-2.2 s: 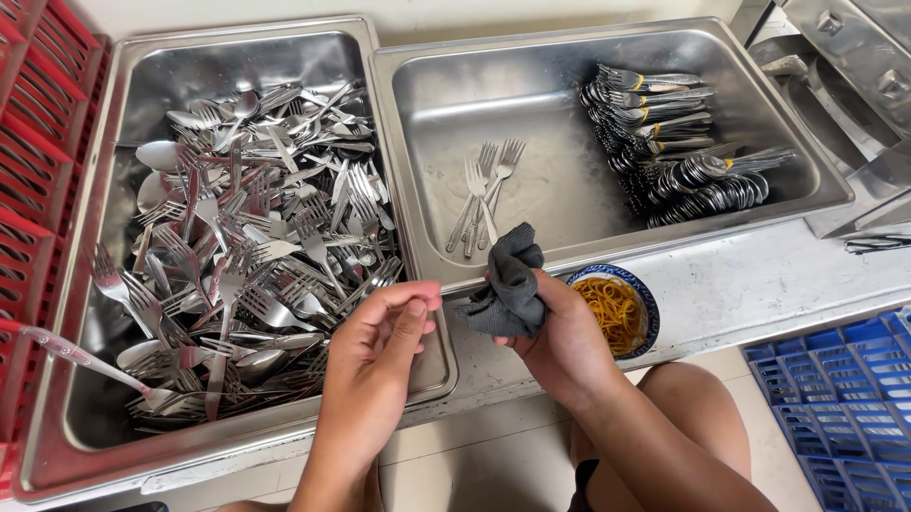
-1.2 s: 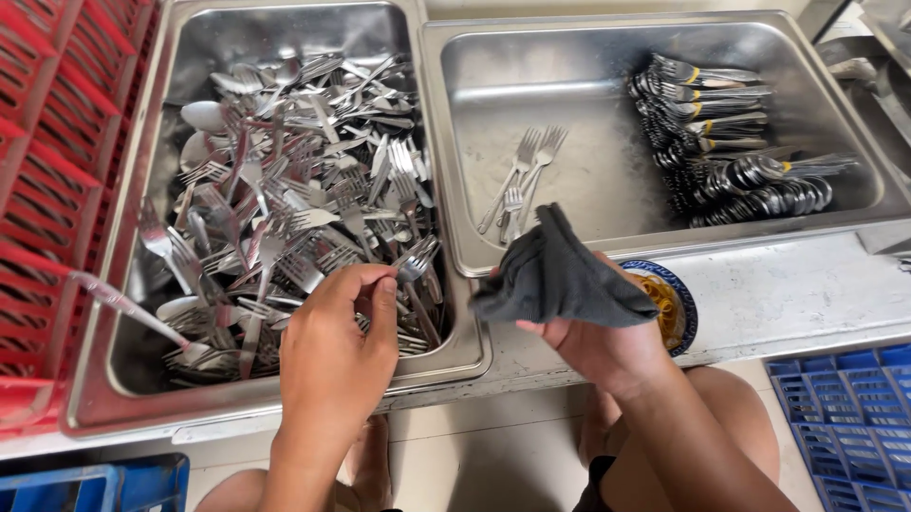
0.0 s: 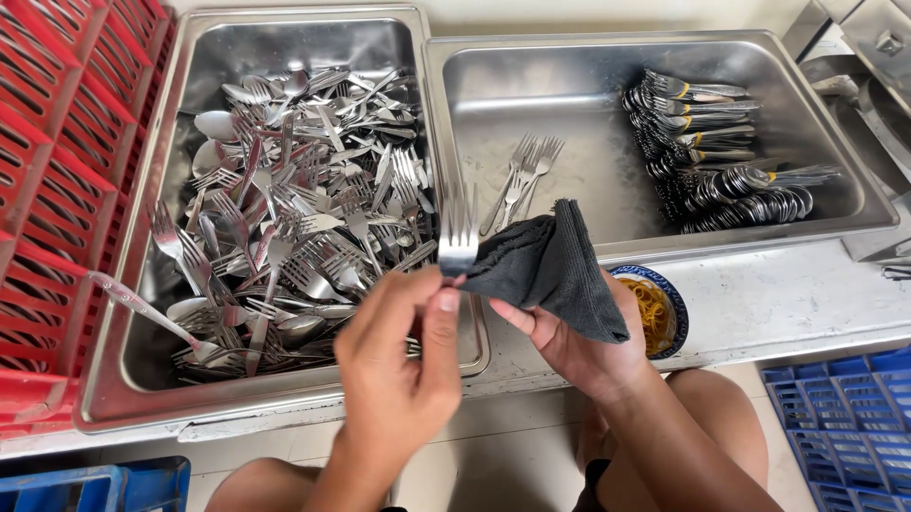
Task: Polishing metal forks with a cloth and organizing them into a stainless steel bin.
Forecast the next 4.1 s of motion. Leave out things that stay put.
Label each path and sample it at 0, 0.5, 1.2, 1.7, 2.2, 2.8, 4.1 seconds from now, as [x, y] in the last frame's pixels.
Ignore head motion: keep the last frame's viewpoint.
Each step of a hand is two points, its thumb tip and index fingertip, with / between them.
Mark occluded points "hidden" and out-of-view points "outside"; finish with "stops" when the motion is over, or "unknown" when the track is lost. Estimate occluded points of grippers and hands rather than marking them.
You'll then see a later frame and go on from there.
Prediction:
dark gray cloth: [552, 267] [528, 281] [547, 278] [557, 277] [566, 273] [539, 277] [560, 263]
metal fork: [453, 270] [508, 282] [522, 299] [530, 311] [539, 308] [518, 305] [549, 272]
left hand: [444, 296]/[455, 277] [498, 303]/[502, 307] [516, 322]/[505, 337] [525, 329]/[517, 339] [506, 325]/[519, 339] [516, 329]/[510, 337] [512, 330]/[521, 314]
right hand: [575, 257]/[530, 238] [554, 294]/[546, 299] [548, 269]/[538, 261] [562, 248]/[563, 281] [580, 242]/[541, 245] [541, 268]/[547, 264] [573, 250]/[558, 246]

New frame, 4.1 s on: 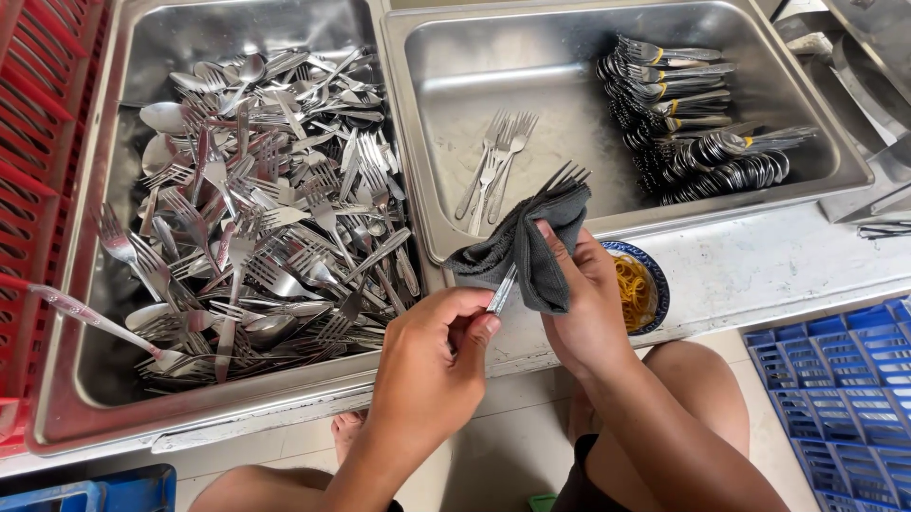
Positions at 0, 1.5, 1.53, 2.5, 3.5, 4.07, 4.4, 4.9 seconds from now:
dark gray cloth: [532, 246] [528, 268] [520, 272] [568, 256] [539, 277] [529, 295] [560, 261] [488, 349]
metal fork: [521, 256] [483, 277] [488, 280] [526, 291] [504, 302] [491, 275] [497, 285] [449, 268]
left hand: [485, 319]/[495, 301] [476, 303]/[480, 296] [477, 302]/[483, 299] [508, 325]/[519, 311] [501, 321]/[502, 316] [483, 304]/[481, 297] [499, 308]/[494, 304] [457, 264]/[444, 270]
right hand: [545, 231]/[530, 228] [530, 257]/[514, 265] [523, 262]/[509, 266] [569, 222]/[534, 227] [522, 254]/[530, 261] [527, 260]/[523, 277] [577, 225]/[539, 241] [475, 333]/[475, 345]

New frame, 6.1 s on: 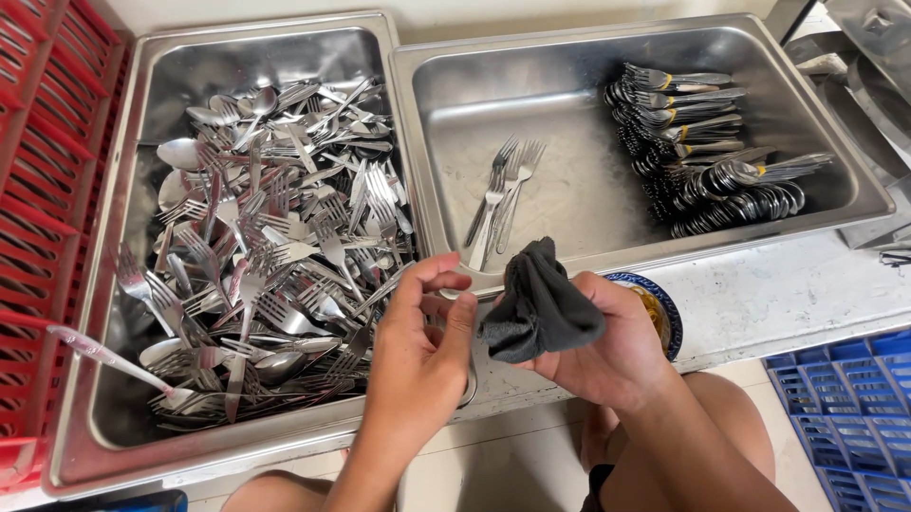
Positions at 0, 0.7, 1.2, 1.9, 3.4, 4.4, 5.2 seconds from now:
dark gray cloth: [538, 303] [496, 332] [495, 327] [521, 337] [524, 325] [513, 332] [542, 313]
metal fork: hidden hidden hidden [377, 376] [398, 330] [484, 350] [506, 353]
left hand: [470, 300]/[463, 262] [367, 332]/[359, 320] [359, 333]/[343, 341] [391, 376]/[361, 392] [394, 340]/[406, 348] [494, 364]/[497, 374] [511, 372]/[509, 381]
right hand: [562, 290]/[507, 292] [515, 303]/[491, 328] [517, 304]/[492, 320] [552, 322]/[510, 279] [554, 298]/[517, 343] [516, 339]/[504, 311] [535, 314]/[520, 303]

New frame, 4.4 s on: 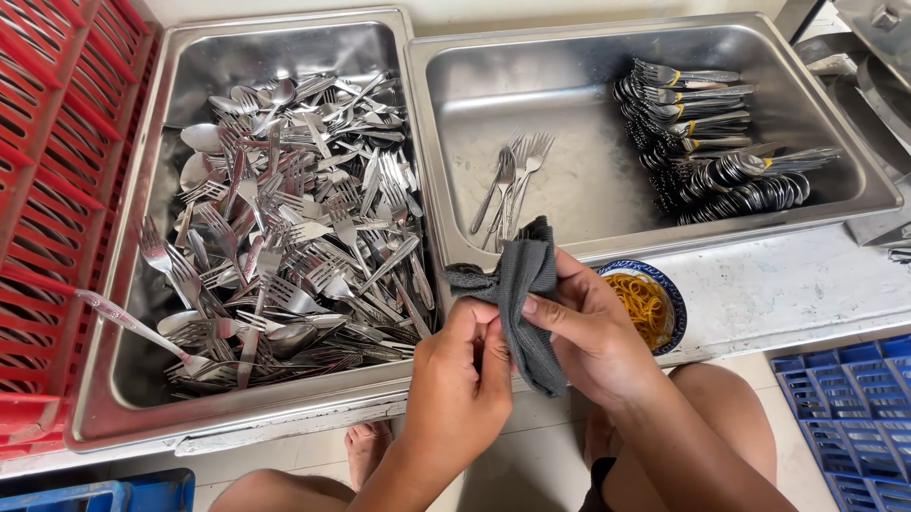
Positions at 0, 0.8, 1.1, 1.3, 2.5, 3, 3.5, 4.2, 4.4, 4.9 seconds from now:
dark gray cloth: [520, 296] [547, 281] [527, 295] [556, 284] [538, 291] [522, 296] [536, 294] [570, 267] [523, 295] [560, 268]
metal fork: [491, 313] [512, 317] [501, 309] [524, 317] [506, 318] [499, 321] [507, 323] [502, 299] [498, 315] [514, 301]
left hand: [500, 326]/[503, 336] [516, 334]/[514, 344] [504, 331]/[502, 339] [524, 341]/[519, 350] [515, 337]/[506, 353] [510, 341]/[509, 354] [523, 341]/[477, 376] [486, 318]/[492, 309] [494, 345]/[491, 349] [502, 322]/[509, 310]
right hand: [522, 301]/[511, 276] [541, 282]/[527, 272] [527, 294]/[507, 262] [542, 284]/[528, 265] [542, 286]/[519, 253] [525, 299]/[505, 261] [533, 290]/[511, 273] [593, 231]/[543, 217] [513, 289]/[519, 259] [582, 245]/[550, 231]

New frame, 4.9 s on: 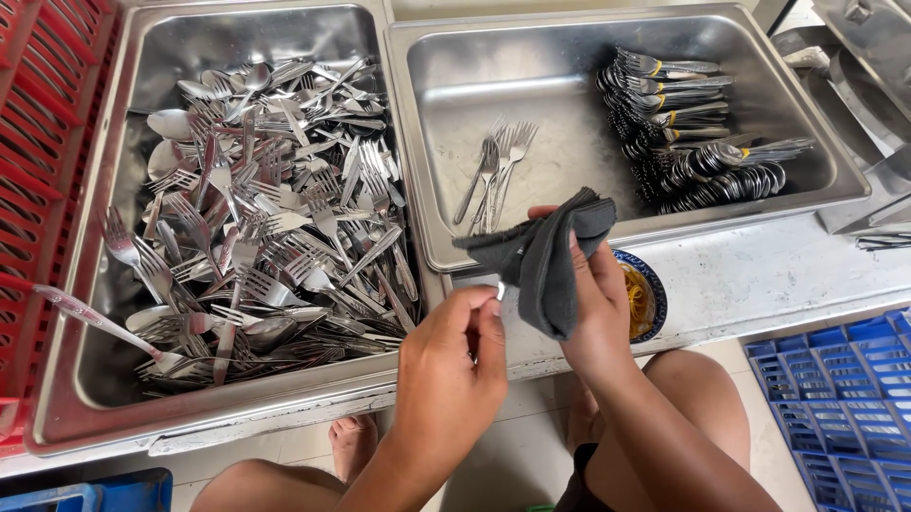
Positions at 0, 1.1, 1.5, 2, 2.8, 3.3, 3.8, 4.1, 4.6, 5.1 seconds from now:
dark gray cloth: [547, 256] [512, 339] [482, 394] [554, 259] [542, 285] [504, 286] [482, 290] [481, 296] [506, 279] [509, 266]
metal fork: [501, 289] [477, 276] [405, 273] [507, 204] [544, 218] stops
metal fork: [333, 240] [333, 240] [333, 240] [333, 240] [333, 240] [333, 240] [328, 234] [334, 230] [391, 279] [480, 283]
left hand: [489, 310]/[496, 299] [462, 291]/[487, 269] [395, 272]/[412, 256] [448, 270]/[461, 254] [387, 272]/[401, 257] [356, 293]/[349, 288] [373, 276]/[351, 248] [357, 261]/[342, 230] [387, 311]/[402, 297] [478, 306]/[477, 303]
right hand: [569, 233]/[537, 218] [496, 314]/[489, 311] [458, 366]/[460, 375] [550, 238]/[516, 238] [546, 245]/[503, 250] [530, 258]/[498, 271] [509, 268]/[494, 289] [502, 272]/[499, 295] [531, 254]/[491, 254] [549, 288]/[520, 272]

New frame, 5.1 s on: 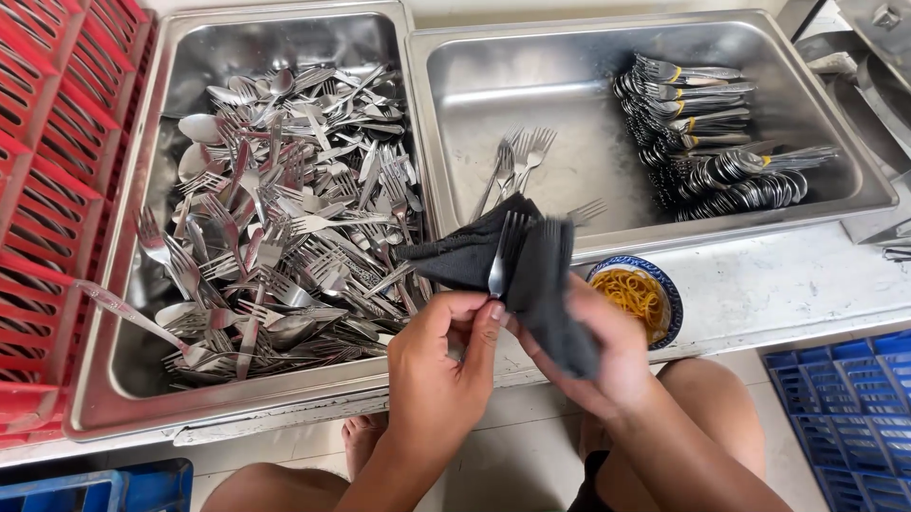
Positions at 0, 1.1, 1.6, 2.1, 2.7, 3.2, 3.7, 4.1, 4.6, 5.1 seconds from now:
dark gray cloth: [524, 273] [527, 283] [549, 259] [525, 279] [545, 270] [594, 241] [528, 294] [481, 385] [524, 411] [544, 338]
metal fork: [495, 289] [505, 309] [522, 305] [508, 315] [517, 309] [557, 274] [549, 236] [447, 295] [415, 277] [491, 213]
left hand: [493, 311]/[492, 308] [502, 325]/[504, 331] [505, 330]/[515, 343] [503, 332]/[503, 340] [515, 331]/[513, 334] [506, 339]/[511, 348] [480, 337]/[488, 343] [451, 300]/[475, 302] [397, 263]/[431, 266] [448, 270]/[475, 257]
right hand: [563, 295]/[535, 278] [523, 288]/[531, 265] [570, 245]/[554, 243] [532, 267]/[535, 267] [572, 249]/[555, 265] [613, 231]/[600, 215] [537, 283]/[547, 300] [474, 361]/[470, 359] [499, 386]/[508, 394] [535, 310]/[512, 294]

